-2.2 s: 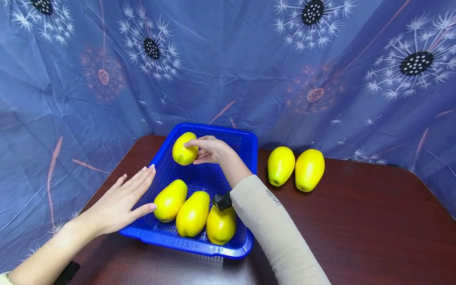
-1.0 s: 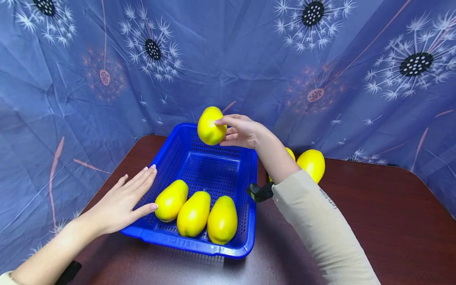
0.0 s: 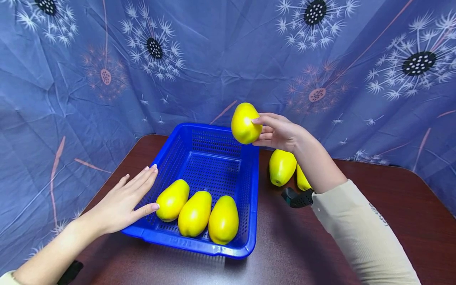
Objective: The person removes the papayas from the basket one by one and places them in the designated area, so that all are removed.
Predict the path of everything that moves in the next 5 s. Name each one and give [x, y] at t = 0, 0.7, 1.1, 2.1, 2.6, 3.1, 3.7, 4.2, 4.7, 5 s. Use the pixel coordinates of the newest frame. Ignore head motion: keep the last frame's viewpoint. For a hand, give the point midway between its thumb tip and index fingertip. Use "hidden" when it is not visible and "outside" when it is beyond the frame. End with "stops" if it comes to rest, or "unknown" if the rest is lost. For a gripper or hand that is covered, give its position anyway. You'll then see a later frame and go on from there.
yellow papaya: [246, 123] [271, 127] [291, 126] [341, 143] hidden hidden [341, 178] [338, 175] stops
right hand: [258, 118] [283, 121] [304, 122] [358, 143] unknown

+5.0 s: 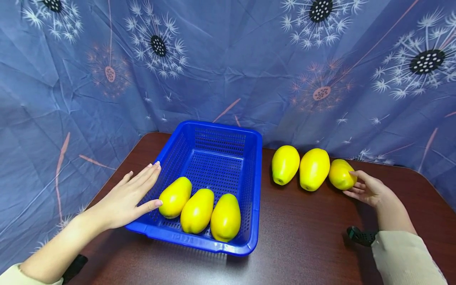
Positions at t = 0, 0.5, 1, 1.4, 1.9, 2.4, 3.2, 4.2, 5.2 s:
yellow papaya: [226, 218] [226, 218] [226, 218] [226, 218] [226, 218] [226, 218] [226, 218] [226, 218] [227, 208]

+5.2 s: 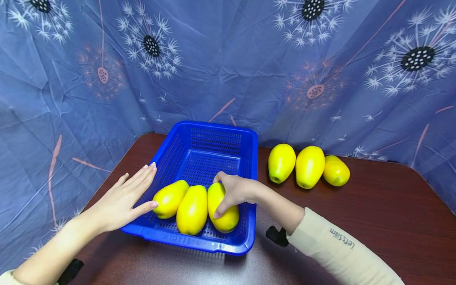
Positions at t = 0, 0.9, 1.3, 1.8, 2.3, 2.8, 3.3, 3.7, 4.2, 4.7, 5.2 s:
yellow papaya: [223, 207] [228, 185] [236, 176] [256, 172] [274, 179] [286, 193] [287, 205] stops
right hand: [218, 202] [229, 174] [241, 165] [262, 161] [282, 167] [295, 180] [293, 192] stops

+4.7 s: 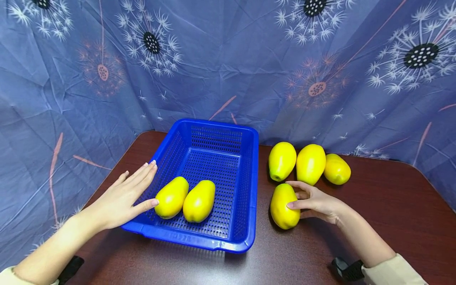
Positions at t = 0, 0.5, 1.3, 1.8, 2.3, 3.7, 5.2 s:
yellow papaya: [285, 206] [286, 205] [285, 204] [286, 204] [286, 203] [282, 197] [282, 197]
right hand: [293, 193] [293, 193] [293, 191] [293, 191] [294, 191] [283, 159] [206, 146]

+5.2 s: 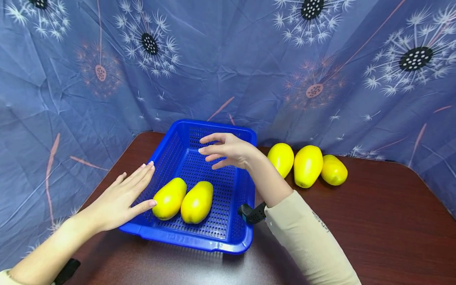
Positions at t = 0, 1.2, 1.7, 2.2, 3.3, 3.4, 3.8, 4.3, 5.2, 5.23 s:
yellow papaya: [197, 203] [195, 207] [198, 213] [200, 214] [188, 194] [186, 191] [188, 177] [207, 159] [261, 156] [262, 157]
right hand: [204, 147] [200, 188] [194, 199] [194, 203] [187, 179] [187, 176] [192, 161] [213, 142] [269, 141] [270, 141]

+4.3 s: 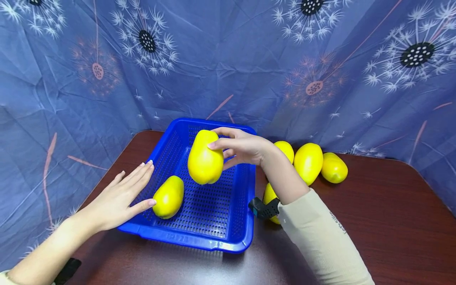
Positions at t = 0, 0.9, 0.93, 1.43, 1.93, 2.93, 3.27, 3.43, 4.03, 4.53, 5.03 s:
yellow papaya: [206, 158] [260, 155] [261, 156] [279, 164] [293, 170] [312, 181] [318, 186] [319, 188] [318, 203] [314, 209] [312, 209]
right hand: [212, 141] [269, 139] [270, 139] [287, 148] [302, 154] [323, 165] [329, 171] [333, 175] [329, 189] [325, 195] [321, 195]

